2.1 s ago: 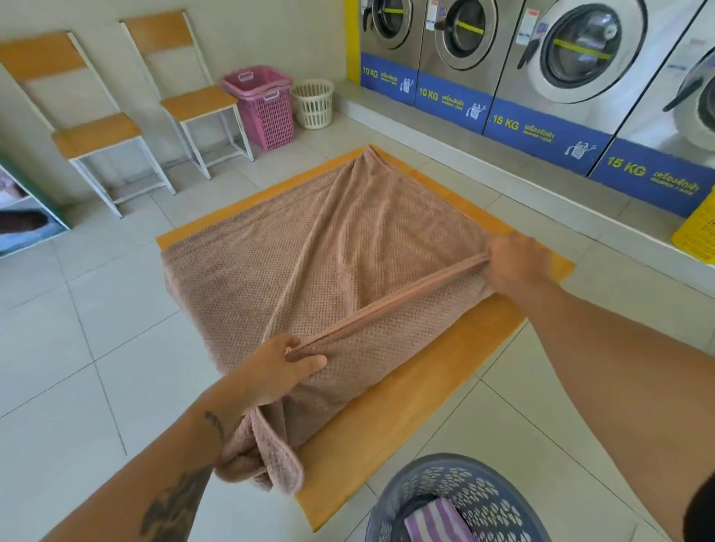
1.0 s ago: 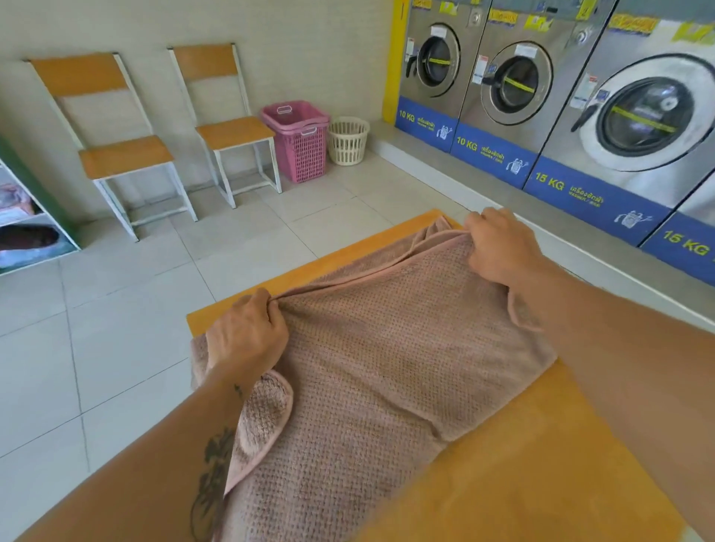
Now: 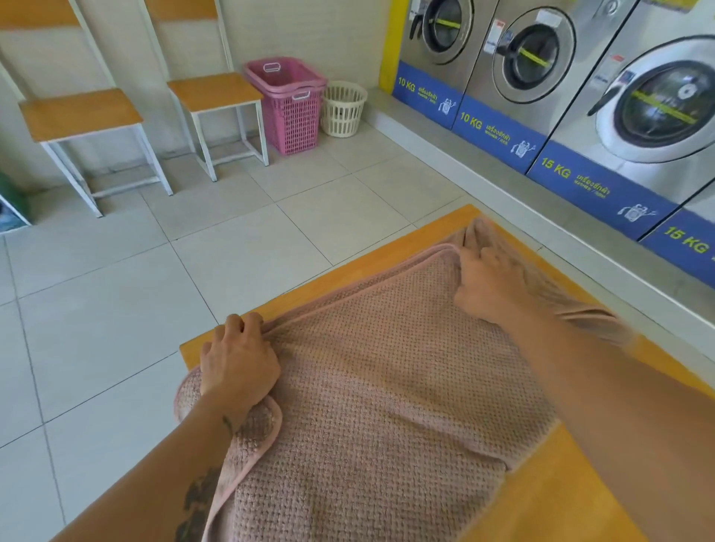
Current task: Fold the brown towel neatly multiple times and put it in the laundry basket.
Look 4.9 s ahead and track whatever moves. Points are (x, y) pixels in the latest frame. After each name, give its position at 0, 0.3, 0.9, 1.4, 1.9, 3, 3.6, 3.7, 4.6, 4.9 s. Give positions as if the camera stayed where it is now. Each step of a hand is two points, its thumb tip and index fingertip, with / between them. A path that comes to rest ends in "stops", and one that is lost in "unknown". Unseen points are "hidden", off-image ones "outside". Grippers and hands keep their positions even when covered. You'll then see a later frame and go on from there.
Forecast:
brown towel: (385, 386) (388, 376) (399, 381) (411, 376) (411, 376) (449, 337) (402, 375) (398, 381) (385, 391) (381, 392)
left hand: (261, 340)/(258, 322) (249, 440)/(246, 389) (143, 490)/(167, 453) (99, 376)/(140, 364) (341, 270)/(359, 276) (422, 263)/(455, 256) (305, 331)/(327, 331) (273, 363)/(300, 355) (189, 426)/(222, 378) (184, 404)/(213, 386)
right hand: (458, 297)/(463, 247) (431, 405)/(418, 354) (234, 462)/(258, 406) (229, 428)/(236, 384) (449, 339)/(453, 320) (495, 242)/(485, 250) (374, 447)/(382, 425) (343, 495)/(353, 475) outside outside

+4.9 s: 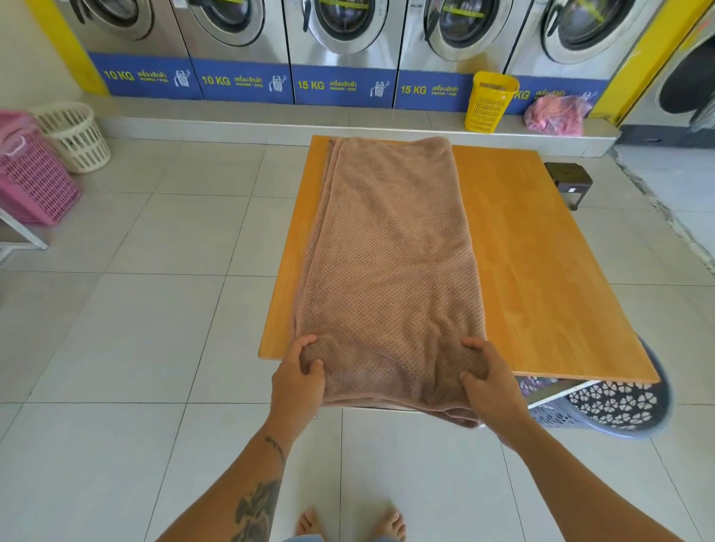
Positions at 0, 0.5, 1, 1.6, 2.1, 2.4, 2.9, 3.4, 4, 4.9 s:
brown towel: (391, 263) (391, 264) (402, 255) (402, 208) (393, 215) (394, 231) (391, 229) (387, 216) (392, 213) (405, 177)
left hand: (317, 358)/(320, 335) (316, 340)/(326, 314) (317, 317)/(352, 282) (342, 190)/(332, 169) (338, 175)/(330, 144) (340, 184)/(340, 176) (331, 192)/(325, 181) (369, 253)/(375, 225) (340, 260)/(356, 231) (344, 117)/(330, 100)
right hand: (464, 377)/(461, 342) (487, 351)/(468, 322) (516, 324)/(483, 293) (498, 204)/(499, 206) (463, 170)/(465, 147) (459, 196)/(453, 187) (439, 200)/(443, 188) (432, 244)/(426, 222) (451, 259)/(438, 230) (475, 134)/(481, 119)

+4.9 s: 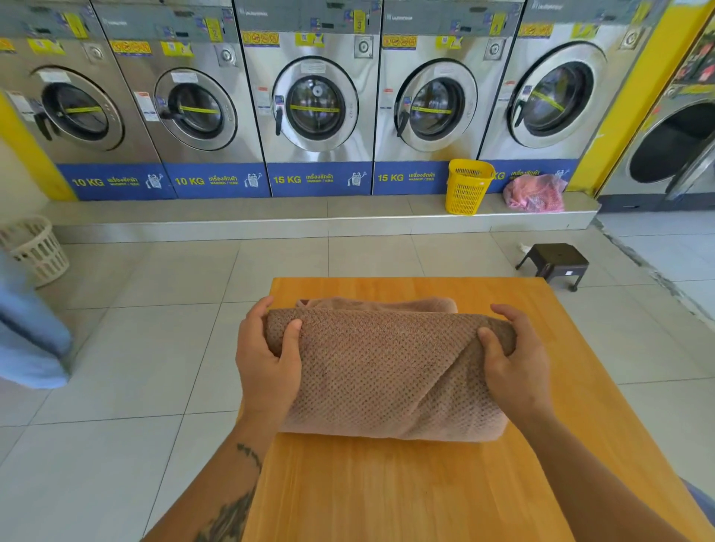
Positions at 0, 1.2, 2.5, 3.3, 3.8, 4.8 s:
brown towel: (389, 369) (394, 387) (422, 479) outside outside outside
left hand: (294, 317)/(273, 293) (306, 332)/(310, 309) (392, 451)/(354, 384) outside outside outside
right hand: (482, 326)/(487, 303) (464, 362)/(466, 350) (464, 458)/(480, 400) outside outside outside

